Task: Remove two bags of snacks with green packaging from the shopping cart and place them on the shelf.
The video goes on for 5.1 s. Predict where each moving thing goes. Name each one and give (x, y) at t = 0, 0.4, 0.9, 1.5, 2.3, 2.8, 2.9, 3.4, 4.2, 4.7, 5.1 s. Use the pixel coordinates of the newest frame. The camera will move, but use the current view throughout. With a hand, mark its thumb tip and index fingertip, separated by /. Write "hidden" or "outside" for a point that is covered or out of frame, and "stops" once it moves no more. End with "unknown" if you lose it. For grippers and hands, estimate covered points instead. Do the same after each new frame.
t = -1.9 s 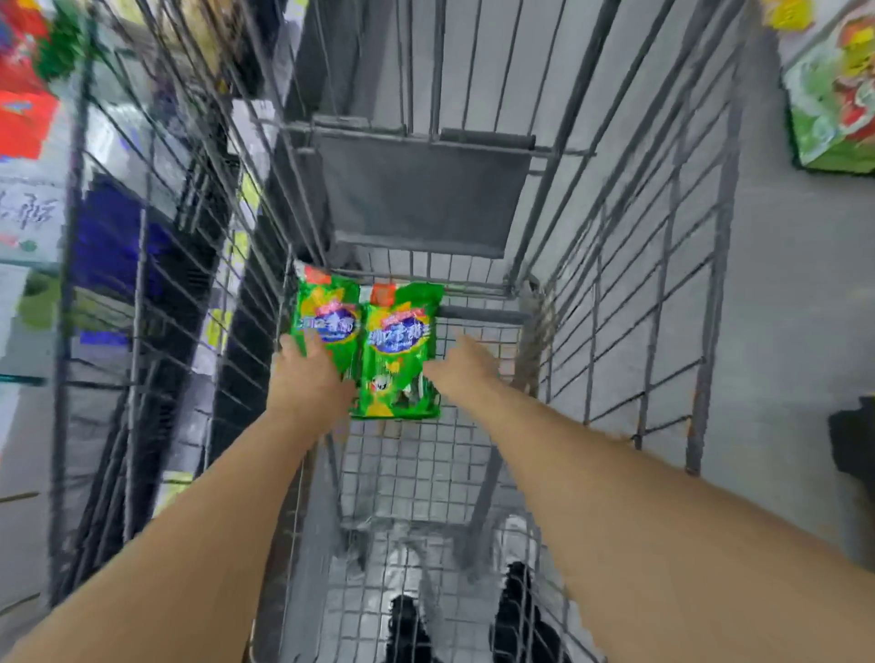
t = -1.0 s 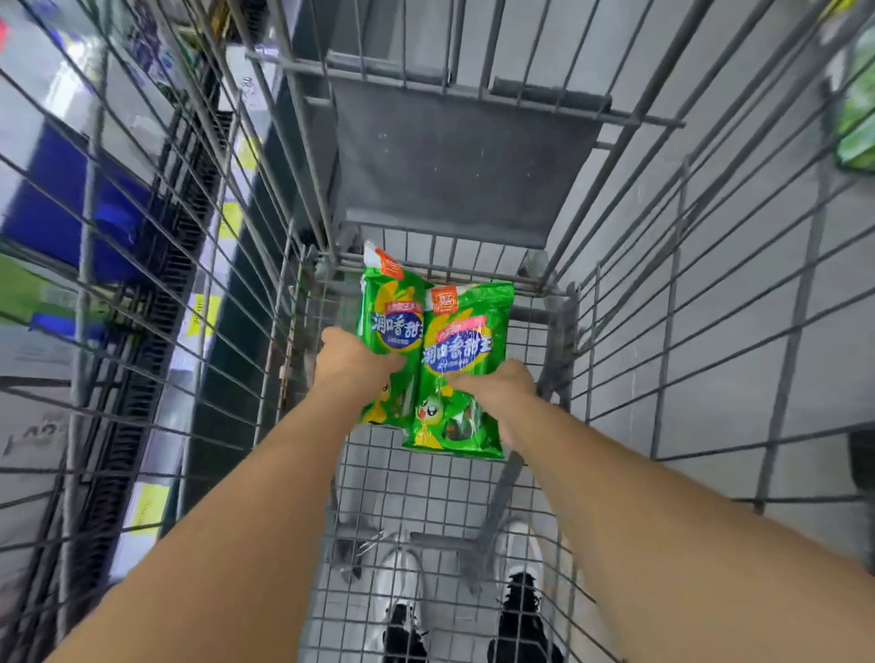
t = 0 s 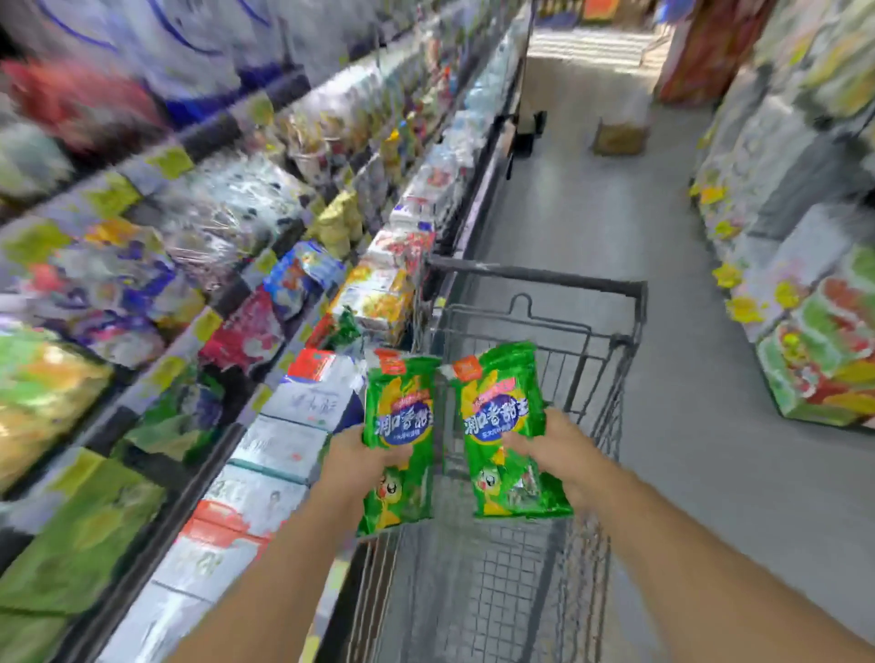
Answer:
green snack bag: (399, 440) (18, 638) hidden hidden hidden hidden hidden hidden hidden hidden hidden
green snack bag: (506, 432) (327, 494) hidden hidden hidden hidden hidden hidden hidden hidden hidden
left hand: (415, 461)/(405, 444) (79, 659)/(44, 628) unknown
right hand: (485, 443)/(511, 432) (323, 523)/(341, 452) unknown

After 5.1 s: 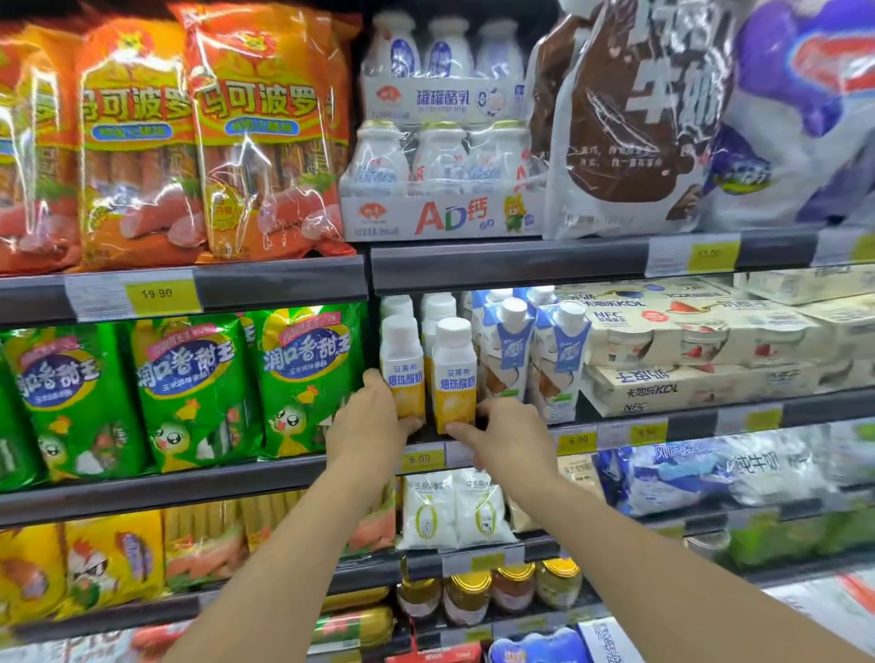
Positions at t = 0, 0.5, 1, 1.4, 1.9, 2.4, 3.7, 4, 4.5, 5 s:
left hand: (421, 417)/(382, 393) (420, 420)/(385, 394) (413, 428)/(376, 396) (504, 400)/(474, 353) (529, 348)/(487, 290) (516, 348)/(500, 307) (467, 374)/(447, 316) (453, 305)/(451, 341) (454, 379)/(429, 312) (432, 401)/(388, 382)
right hand: (448, 419)/(469, 435) (451, 413)/(478, 427) (476, 424)/(491, 423) (552, 422)/(580, 404) (552, 410)/(563, 416) (545, 406)/(558, 411) (542, 405)/(564, 407) (544, 405)/(563, 403) stops

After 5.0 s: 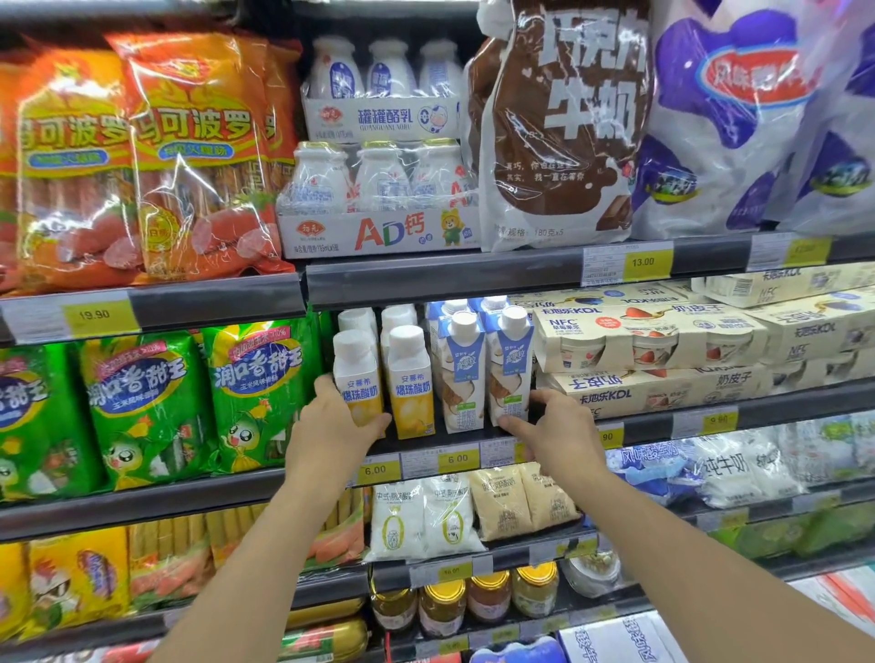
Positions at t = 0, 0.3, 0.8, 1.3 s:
left hand: (387, 412)/(343, 394) (384, 414)/(348, 396) (301, 430)/(261, 409) (291, 469)/(256, 434)
right hand: (502, 414)/(518, 406) (501, 414)/(516, 407) (500, 418)/(517, 409) (493, 433)/(526, 427)

